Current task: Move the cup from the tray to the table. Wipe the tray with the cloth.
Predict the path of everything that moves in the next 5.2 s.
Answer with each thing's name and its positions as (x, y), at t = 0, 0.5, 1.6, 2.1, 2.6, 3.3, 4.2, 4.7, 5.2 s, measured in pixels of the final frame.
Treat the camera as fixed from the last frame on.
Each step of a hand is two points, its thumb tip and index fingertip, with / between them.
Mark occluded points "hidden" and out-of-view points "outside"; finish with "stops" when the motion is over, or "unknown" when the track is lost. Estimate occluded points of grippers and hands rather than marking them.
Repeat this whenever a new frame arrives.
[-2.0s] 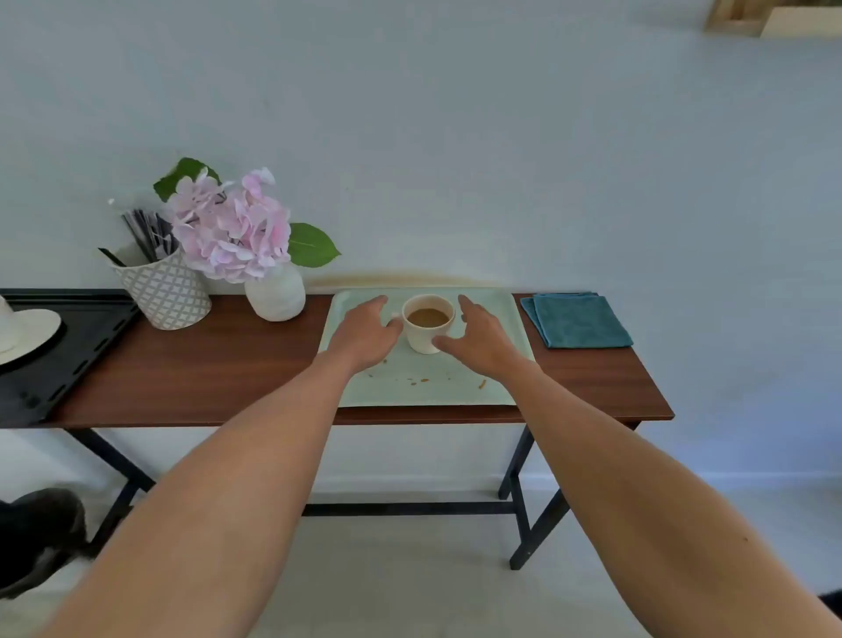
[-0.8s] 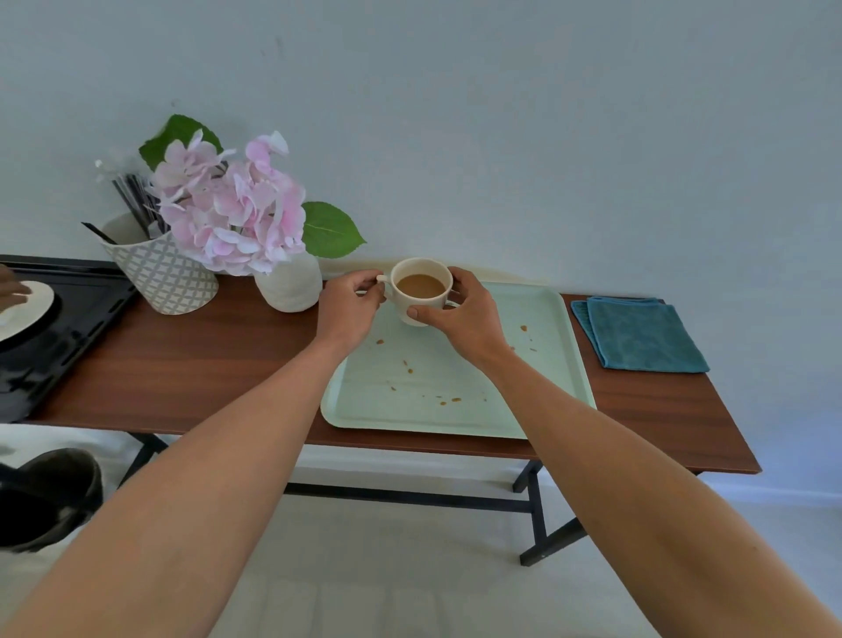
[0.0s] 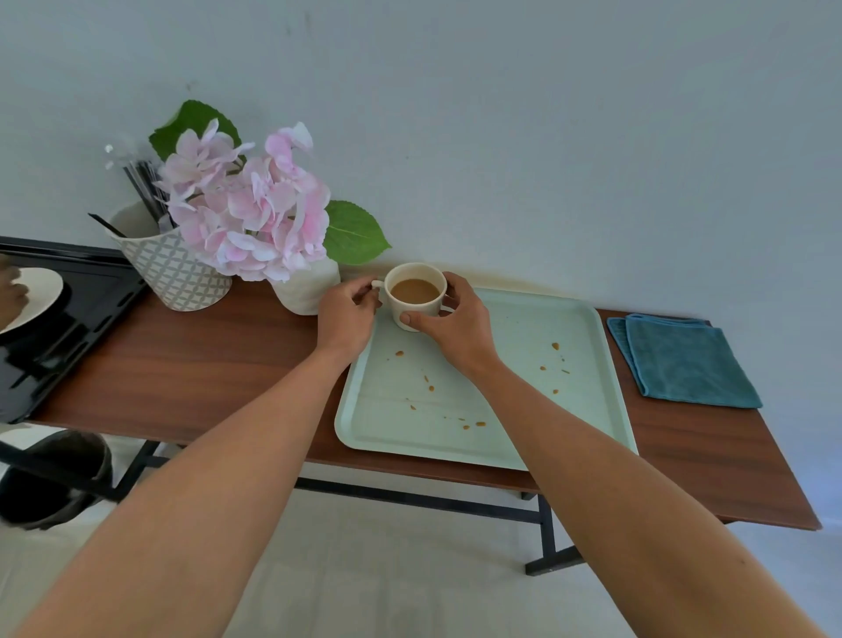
teal cloth: (685, 360) (685, 360) (685, 360) (682, 361) (696, 279) (545, 349) (539, 356) (507, 336) (541, 345)
left hand: (375, 294)/(382, 281) (411, 296)/(394, 261) (662, 338)/(641, 321) (646, 331)/(644, 322) (638, 243)/(626, 238) (500, 306)/(488, 306) (360, 346)/(362, 318) stops
right hand: (402, 318)/(432, 278) (475, 303)/(493, 277) (720, 344)/(718, 318) (704, 340)/(697, 334) (730, 240)/(733, 239) (582, 314)/(588, 312) (499, 346)/(544, 323) (474, 328)/(490, 299) (515, 341)/(519, 309)

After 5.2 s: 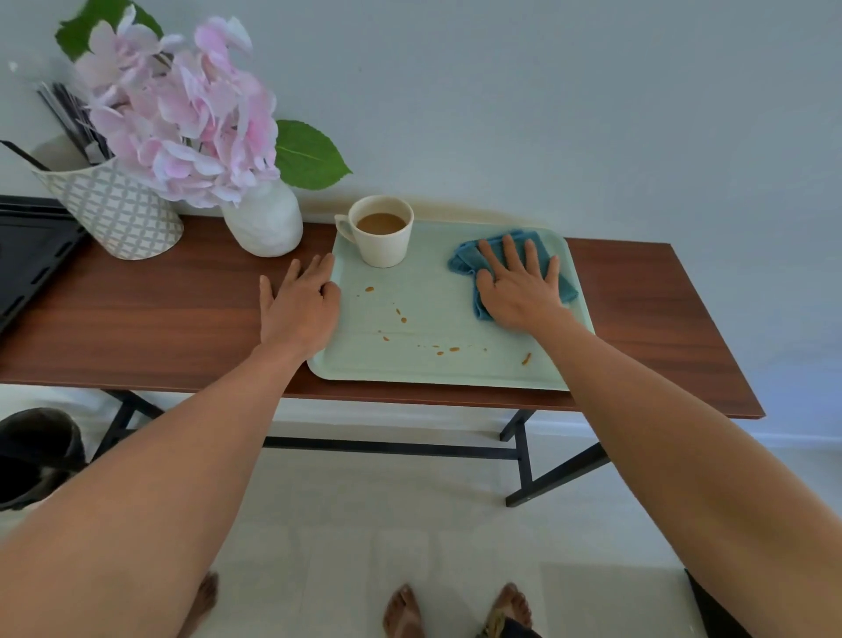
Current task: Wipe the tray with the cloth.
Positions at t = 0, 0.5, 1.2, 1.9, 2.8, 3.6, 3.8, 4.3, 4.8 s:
teal cloth: (510, 272) (466, 259) (500, 267) (443, 319) (401, 314) (460, 304) (487, 336) (464, 326) (511, 296)
right hand: (485, 271)/(487, 240) (439, 260)/(441, 231) (473, 263)/(481, 235) (428, 319)/(404, 292) (384, 322)/(357, 297) (430, 306)/(426, 271) (462, 343)/(444, 309) (436, 332)/(425, 296) (478, 291)/(485, 257)

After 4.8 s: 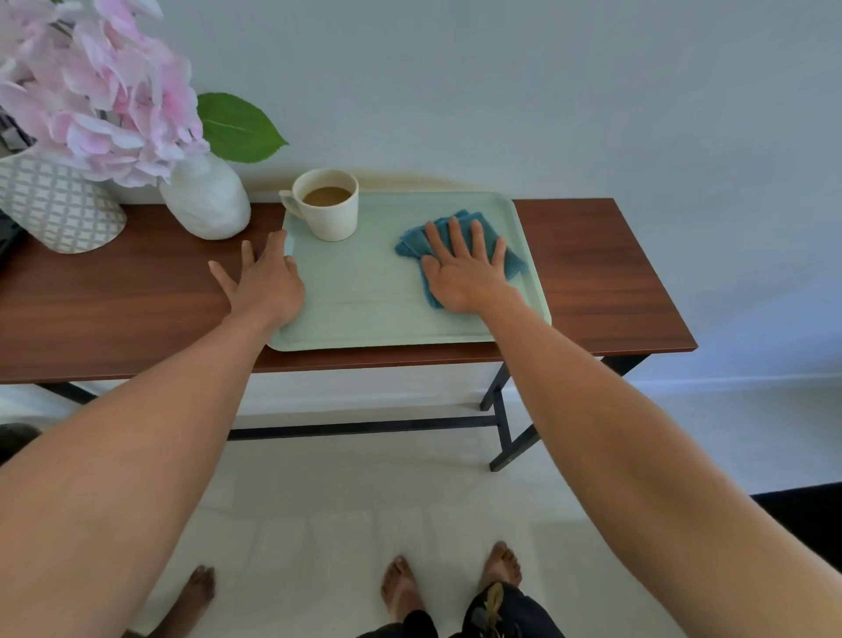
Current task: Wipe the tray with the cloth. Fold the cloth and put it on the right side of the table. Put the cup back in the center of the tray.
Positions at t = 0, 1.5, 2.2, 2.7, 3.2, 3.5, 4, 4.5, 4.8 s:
teal cloth: (459, 257) (506, 216) (619, 208) (586, 228) stops
left hand: (278, 262)/(279, 233) (468, 171)/(439, 192) (567, 173)/(565, 174) (539, 197)/(529, 187) (553, 214)/(540, 215) (501, 193)/(489, 164) (314, 183)/(295, 139) (282, 210)/(282, 191) (285, 202)/(294, 203)
right hand: (429, 255)/(434, 223) (569, 161)/(497, 186) (642, 181)/(635, 176) (610, 205)/(615, 210) (608, 211)/(593, 213) (576, 192)/(568, 171) (395, 201)/(412, 152) (328, 230)/(348, 187) (327, 226)/(341, 189)

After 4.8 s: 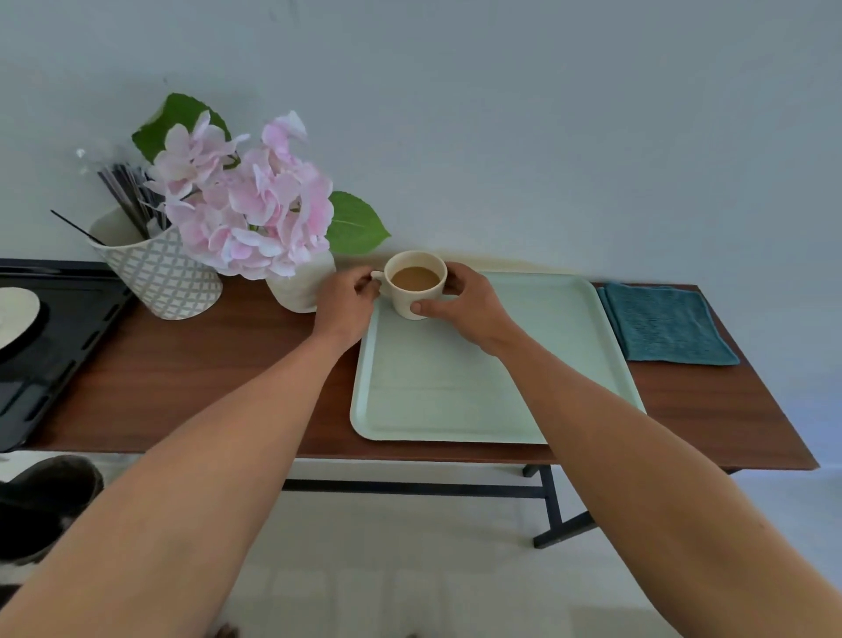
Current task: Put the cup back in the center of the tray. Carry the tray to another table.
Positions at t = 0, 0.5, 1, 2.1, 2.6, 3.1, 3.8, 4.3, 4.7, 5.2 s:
cream coffee cup: (416, 284) (465, 288) (504, 320) (501, 323) (501, 323) (501, 323) (574, 311) (792, 351) outside outside
pale green tray: (492, 355) (492, 355) (492, 355) (492, 355) (493, 357) (495, 357) (560, 351) (752, 388) outside outside
left hand: (375, 283)/(382, 283) (421, 285)/(430, 284) (458, 318)/(467, 314) (401, 343)/(381, 320) (387, 359)/(368, 349) (391, 356)/(366, 335) (438, 346)/(407, 311) (617, 337)/(582, 291) outside/(824, 407) outside
right hand: (417, 310)/(430, 274) (467, 316)/(480, 274) (510, 352)/(520, 307) (582, 355)/(610, 328) (591, 363)/(617, 345) (590, 366)/(617, 347) (686, 365)/(715, 327) outside outside unknown

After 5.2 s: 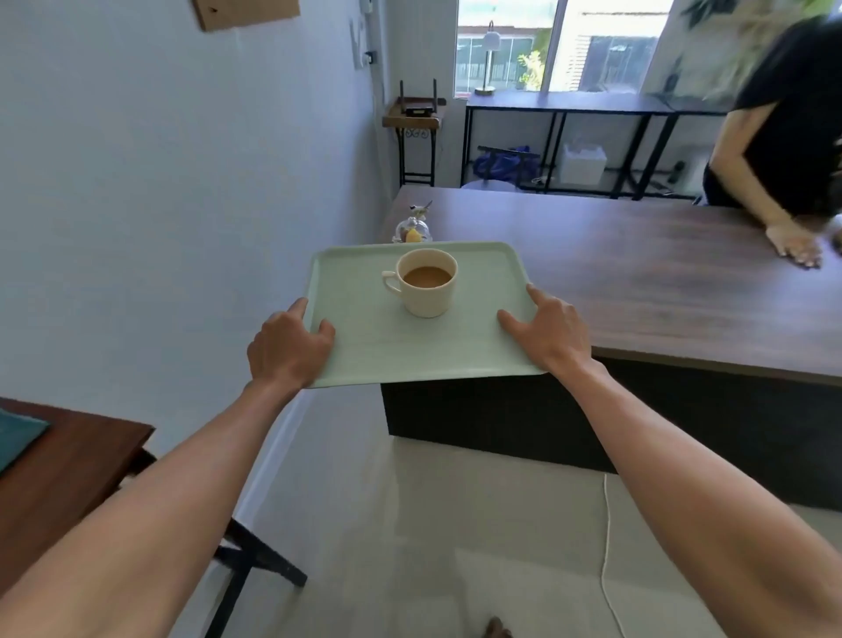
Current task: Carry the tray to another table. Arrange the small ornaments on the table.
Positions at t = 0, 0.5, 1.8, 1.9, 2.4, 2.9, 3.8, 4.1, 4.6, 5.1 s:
cream coffee cup: (426, 283) (521, 254) (512, 229) stops
pale green tray: (421, 313) (514, 280) (506, 252) stops
glass dish with yellow ornament: (412, 233) (412, 233) (412, 233) (412, 233) (412, 233) (413, 233) (415, 233) (413, 231) (425, 205) (441, 197)
small bird figurine: (420, 210) (420, 210) (420, 210) (420, 210) (420, 210) (420, 210) (420, 211) (421, 211) (453, 197) (490, 196)
left hand: (322, 322)/(304, 307) (436, 280)/(415, 265) (452, 247)/(438, 238) (452, 247)/(439, 238) (453, 242)/(438, 233) (452, 216)/(433, 202) (431, 228)/(399, 213) (425, 231)/(398, 211) (435, 205)/(412, 188) (451, 196)/(432, 178)
right hand: (503, 307)/(531, 279) (586, 277)/(614, 258) (558, 255)/(580, 245) (557, 253)/(579, 245) (555, 254)/(577, 247) (526, 201)/(539, 185) (420, 211)/(420, 199) (421, 210)/(421, 206) (450, 193)/(454, 193) (485, 193)/(492, 191)

